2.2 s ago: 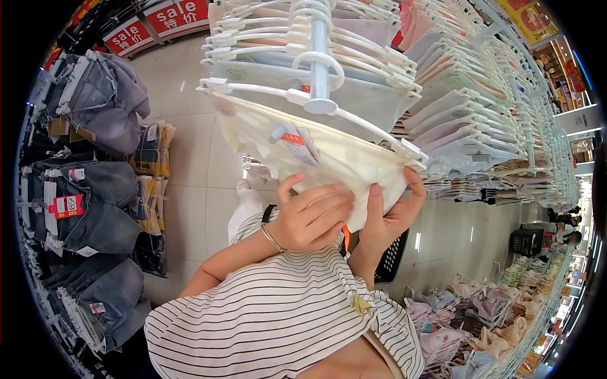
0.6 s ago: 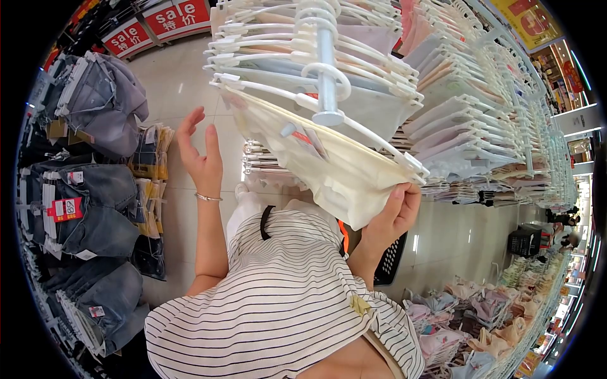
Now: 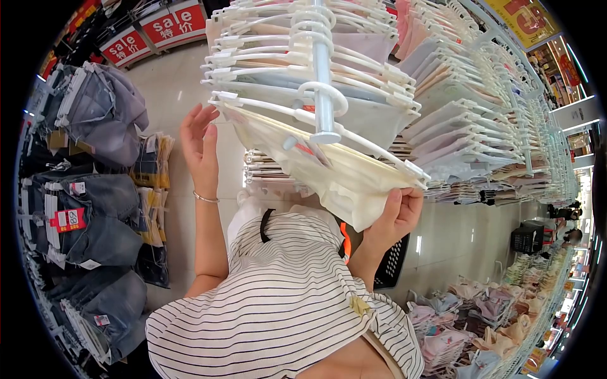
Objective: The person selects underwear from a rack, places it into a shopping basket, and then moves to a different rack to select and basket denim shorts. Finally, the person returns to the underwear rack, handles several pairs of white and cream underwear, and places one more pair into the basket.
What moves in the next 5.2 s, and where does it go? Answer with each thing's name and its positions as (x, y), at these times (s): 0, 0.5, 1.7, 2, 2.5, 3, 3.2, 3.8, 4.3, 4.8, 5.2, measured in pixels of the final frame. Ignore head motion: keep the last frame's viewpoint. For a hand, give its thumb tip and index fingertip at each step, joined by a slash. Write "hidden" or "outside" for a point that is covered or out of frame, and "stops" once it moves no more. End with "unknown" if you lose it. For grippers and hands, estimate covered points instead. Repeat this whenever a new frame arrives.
cream underwear on white hanger: (321, 166) (309, 157) (297, 136) (298, 149) (296, 112) (295, 77) (298, 83) (305, 106) stops
bunch of pastel underwear on white hangers: (313, 64) (313, 64) (307, 57) (307, 61) (305, 43) (303, 10) (303, 14) (303, 37) stops
pale pink underwear on white hanger: (279, 194) (279, 194) (279, 194) (279, 194) (279, 194) (279, 194) (279, 194) (279, 194) (293, 162) stops
left hand: (213, 126)/(201, 106) (221, 121)/(217, 115) (207, 118)/(192, 99) (214, 132)/(208, 106) (234, 86)/(197, 55) (251, 60)/(232, 35) (255, 66)/(248, 50) (259, 129)/(254, 127) (278, 164)/(276, 149) (271, 142)/(273, 129) (270, 144)/(271, 135)
right hand: (396, 189)/(400, 188) (393, 171)/(395, 171) (382, 148)/(400, 132) (390, 148)/(406, 122) (383, 104)/(414, 71) (353, 56)/(362, 45) (344, 64)/(357, 52) (332, 120)/(333, 125) (305, 175)/(314, 145) (307, 155)/(312, 130) (317, 155)/(314, 140)

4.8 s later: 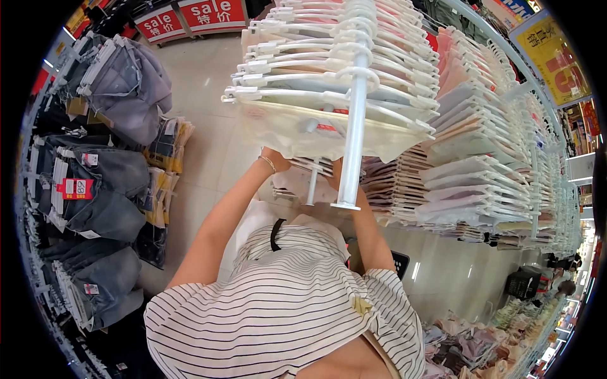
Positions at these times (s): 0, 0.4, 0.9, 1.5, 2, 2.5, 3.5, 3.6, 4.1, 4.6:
pale pink underwear on white hanger: (308, 182) (308, 184) (309, 189) (325, 223) (325, 215) (335, 218) (310, 198) (311, 194) (302, 189) (302, 189)
black shopping basket with orange handle: (396, 265) (396, 265) (396, 265) (396, 265) (396, 265) (396, 265) (396, 265) (396, 265) (398, 283) (368, 311)
left hand: (290, 157)/(295, 143) (289, 158)/(292, 149) (286, 178)/(291, 168) (278, 207)/(283, 204) (279, 185)/(280, 180) (298, 196)/(298, 192) (288, 178)/(285, 175) (287, 179)/(285, 174) (296, 212)/(302, 206) (280, 239)/(283, 232)
right hand: (323, 175)/(333, 151) (333, 177)/(333, 162) (336, 190)/(333, 168) (357, 232)/(356, 228) (365, 230)/(365, 218) (372, 236)/(380, 215) (355, 220)/(368, 207) (356, 236)/(369, 225) (346, 262)/(353, 267) (339, 279)/(339, 283)

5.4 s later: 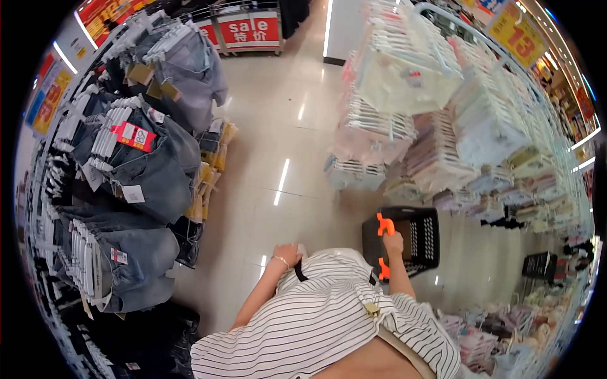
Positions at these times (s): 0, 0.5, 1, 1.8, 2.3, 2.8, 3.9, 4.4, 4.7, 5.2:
black shopping basket with orange handle: (404, 240) (391, 249) (361, 244) (323, 228) (316, 224) (305, 213) (314, 206) (315, 206) stops
left hand: (301, 255)/(294, 249) (343, 266)/(354, 255) (334, 278)/(335, 270) (311, 274)/(307, 268) (299, 269)/(296, 265) (296, 264)/(291, 256) (307, 266)/(299, 263) (295, 269)/(288, 267) (297, 267)/(289, 268) (290, 261)/(286, 263)
right hand: (386, 232)/(389, 235) (355, 267)/(360, 265) (337, 278)/(343, 276) (318, 270)/(319, 267) (305, 270)/(303, 262) (300, 266)/(298, 257) (334, 245)/(332, 235) stops

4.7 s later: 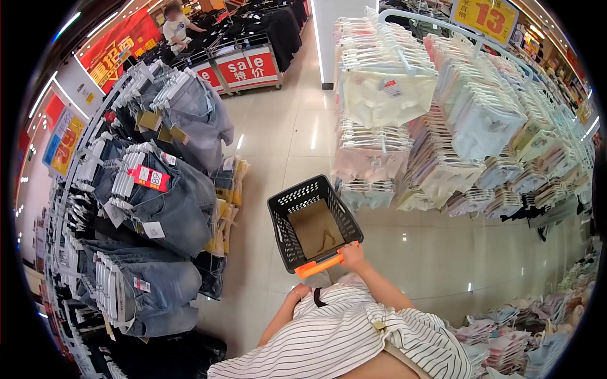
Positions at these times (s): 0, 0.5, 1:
right hand: (344, 260)/(340, 253) (343, 260)/(341, 254) (344, 259)/(352, 235)

